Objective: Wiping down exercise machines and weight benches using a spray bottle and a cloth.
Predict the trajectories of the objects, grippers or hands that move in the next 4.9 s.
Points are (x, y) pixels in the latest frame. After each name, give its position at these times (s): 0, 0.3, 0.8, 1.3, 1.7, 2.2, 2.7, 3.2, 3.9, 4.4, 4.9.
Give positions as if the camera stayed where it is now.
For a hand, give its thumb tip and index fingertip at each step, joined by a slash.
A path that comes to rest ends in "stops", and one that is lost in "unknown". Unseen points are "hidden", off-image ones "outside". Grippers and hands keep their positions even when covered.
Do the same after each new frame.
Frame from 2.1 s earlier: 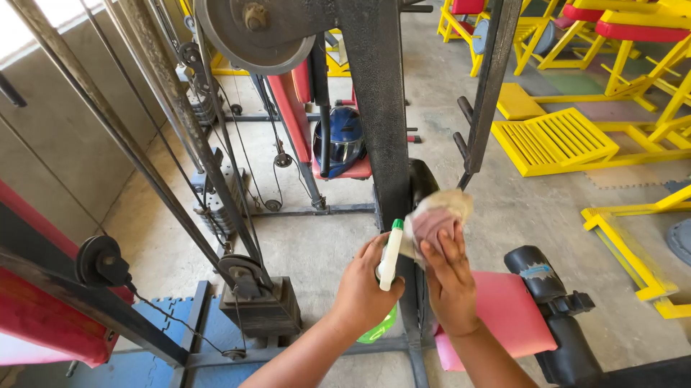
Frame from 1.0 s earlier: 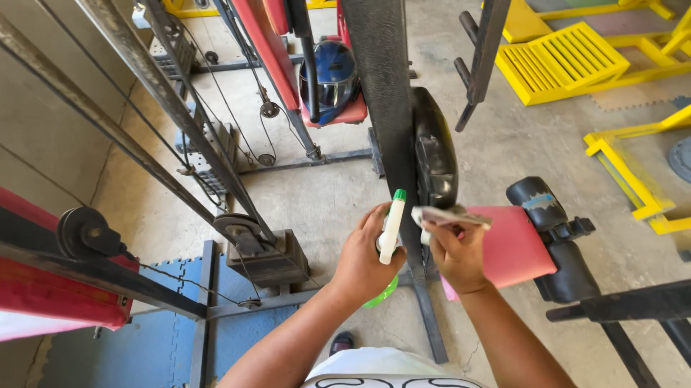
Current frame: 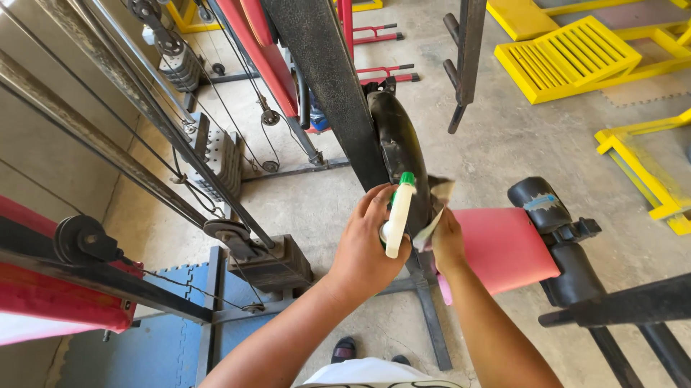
green spray bottle with white trigger: (393, 232) (394, 235) (401, 234) (404, 235) (409, 235) (407, 232) (391, 254) (392, 259) (392, 267) (402, 275) (400, 271)
round beige and purple cleaning cloth: (434, 207) (422, 182) (407, 90) (389, 139) (398, 94) (434, 204) (436, 170) (432, 202) (424, 138) (429, 249) (426, 240)
left hand: (401, 239)/(396, 188) (408, 241)/(386, 184) (418, 243)/(394, 183) (421, 244)/(395, 183) (420, 247)/(396, 185) (421, 244)/(392, 181) (403, 255)/(388, 205) (403, 262)/(387, 223) (404, 273)/(392, 225) (408, 283)/(404, 236) (407, 287)/(400, 229)
right hand: (446, 206)/(430, 204) (431, 167)/(415, 179) (432, 82)/(408, 82) (388, 117)/(381, 104) (414, 97)/(393, 108) (428, 186)/(415, 194) (445, 174)/(426, 169) (444, 205)/(425, 206) (432, 133)/(412, 138) (426, 242)/(424, 244) (446, 222)/(422, 223)

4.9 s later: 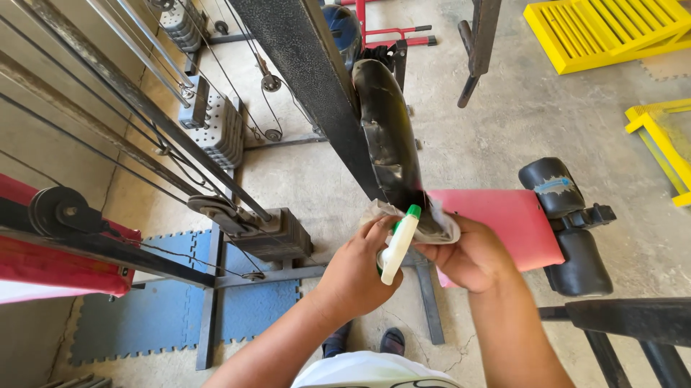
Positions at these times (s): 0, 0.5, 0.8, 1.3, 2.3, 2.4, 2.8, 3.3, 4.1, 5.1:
green spray bottle with white trigger: (391, 259) (384, 262) (385, 261) (390, 268) (391, 299) (389, 300) (393, 292) (391, 300) (372, 376) outside
round beige and purple cleaning cloth: (423, 224) (394, 158) (423, 171) (419, 177) (417, 220) (421, 237) (416, 241) (431, 261) (435, 306) outside
left hand: (398, 276)/(393, 214) (393, 272)/(383, 213) (395, 271)/(382, 215) (404, 276)/(392, 222) (394, 312)/(411, 257) (394, 313)/(410, 257) (396, 306)/(409, 250) (396, 315)/(403, 259) (388, 384)/(391, 344) outside
right hand: (445, 206)/(420, 205) (406, 180)/(408, 143) (430, 182)/(415, 173) (433, 176)/(418, 170) (419, 197)/(408, 190) (422, 214)/(406, 211) (426, 237)/(414, 226) (442, 252)/(434, 247) (483, 313)/(466, 298) outside

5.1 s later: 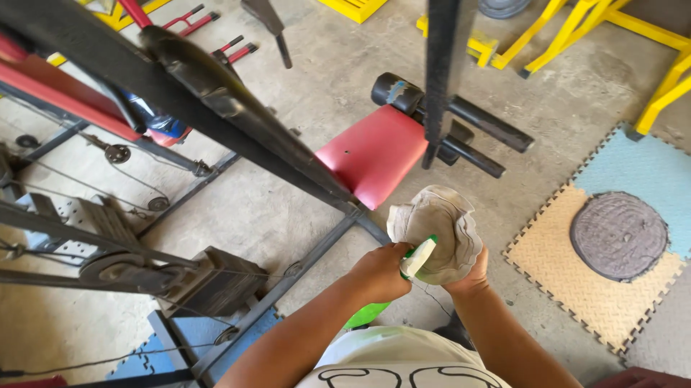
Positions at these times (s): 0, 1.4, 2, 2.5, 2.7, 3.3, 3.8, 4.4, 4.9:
green spray bottle with white trigger: (395, 276) (598, 182) (581, 97) (513, 55) (490, 54) (442, 86) (422, 97) (385, 98) (383, 113)
round beige and purple cleaning cloth: (435, 234) (679, 134) (628, 52) (511, 24) (473, 27) (420, 57) (396, 71) (353, 82) (352, 98)
left hand: (405, 279)/(412, 249) (612, 185)/(616, 158) (591, 98)/(595, 77) (522, 55)/(510, 33) (501, 51)/(480, 35) (451, 77)/(420, 73) (431, 88)/(404, 91) (387, 89)/(361, 94) (383, 106)/(361, 117)
right hand: (467, 221)/(442, 207) outside (645, 29)/(616, 25) (510, 25)/(488, 29) (478, 32)/(458, 39) (414, 32)/(396, 45) (396, 48)/(377, 63) (348, 61)/(334, 77) (344, 87)/(333, 97)

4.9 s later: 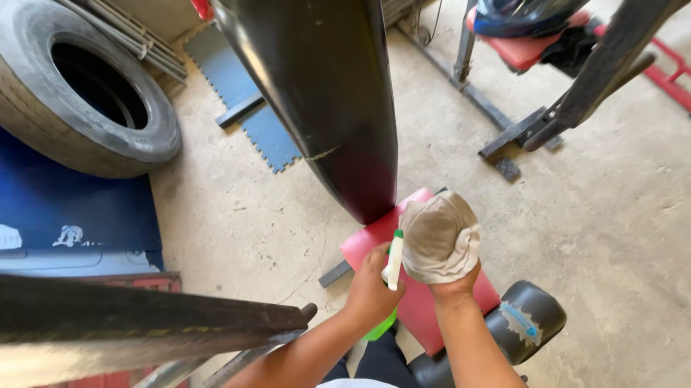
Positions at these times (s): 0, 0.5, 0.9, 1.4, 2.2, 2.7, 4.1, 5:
green spray bottle with white trigger: (389, 280) (369, 246) (349, 267) (335, 264) (336, 264) (342, 267) (404, 293) (387, 272)
round beige and purple cleaning cloth: (439, 237) (393, 118) (309, 91) (364, 193) (342, 194) (367, 218) (435, 301) (429, 193)
left hand: (402, 283)/(388, 243) (379, 239)/(356, 215) (357, 263)/(336, 239) (345, 259)/(324, 239) (344, 260)/(324, 239) (349, 263)/(332, 243) (411, 294)/(407, 266) (396, 281)/(396, 252)
right hand: (463, 226)/(440, 205) (411, 119)/(398, 103) (296, 108)/(307, 75) (381, 177)/(367, 176) (334, 221)/(326, 205) (358, 234)/(354, 216) (418, 317)/(424, 300) (409, 200)/(415, 186)

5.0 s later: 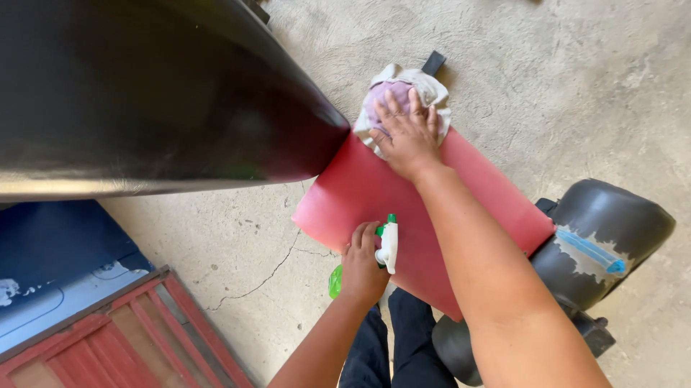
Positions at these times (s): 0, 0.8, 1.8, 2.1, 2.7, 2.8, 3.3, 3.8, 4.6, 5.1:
green spray bottle with white trigger: (373, 259) (321, 274) (405, 307) (419, 325) (439, 343) (439, 344) (442, 342) (450, 342) (560, 342) (565, 338)
round beige and purple cleaning cloth: (401, 106) (329, 181) (493, 293) (548, 272) (514, 310) (522, 302) (517, 323) (504, 285) (624, 264) (632, 198)
left hand: (391, 264)/(378, 222) (332, 271)/(309, 244) (413, 307)/(415, 266) (425, 327)/(433, 286) (444, 342)/(460, 308) (443, 344)/(458, 310) (447, 344)/(462, 307) (457, 343)/(467, 303) (561, 344)/(567, 299) (581, 339)/(580, 297)
right hand: (372, 131)/(375, 101) (312, 217)/(302, 199) (477, 317)/(485, 300) (518, 275)/(543, 261) (512, 310)/(536, 307) (537, 303)/(532, 292) (520, 333)/(498, 324) (476, 302)/(483, 282) (593, 293)/(609, 274) (642, 198)/(673, 179)

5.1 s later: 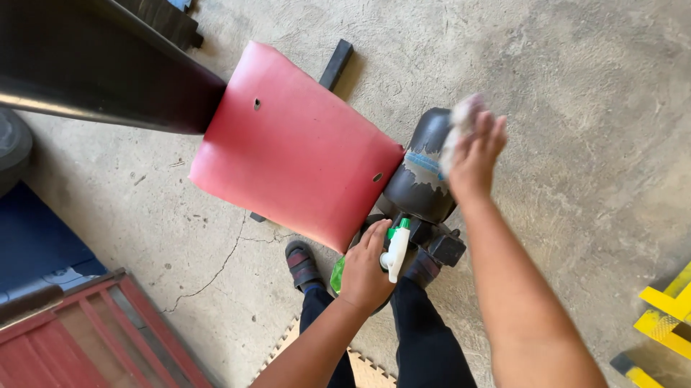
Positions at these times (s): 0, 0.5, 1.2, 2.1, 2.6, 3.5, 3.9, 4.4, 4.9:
green spray bottle with white trigger: (380, 260) (378, 256) (379, 254) (379, 257) (385, 260) (384, 272) (398, 297) (370, 292) (235, 233)
round beige and purple cleaning cloth: (461, 133) (457, 186) (443, 126) (465, 147) (482, 194) (464, 234) (474, 247) (419, 247) (338, 224)
left hand: (397, 259)/(389, 221) (397, 254)/(386, 218) (399, 253)/(388, 215) (401, 260)/(393, 218) (406, 265)/(400, 221) (399, 285)/(407, 235) (412, 316)/(422, 261) (382, 303)/(381, 256) (255, 222)/(213, 191)
right hand: (465, 131)/(489, 109) (444, 199)/(457, 186) (399, 149)/(413, 143) (433, 163)/(476, 143) (492, 176)/(474, 196) (472, 261)/(463, 237) (494, 249)/(489, 240) (449, 240)/(431, 230) (326, 255)/(322, 225)

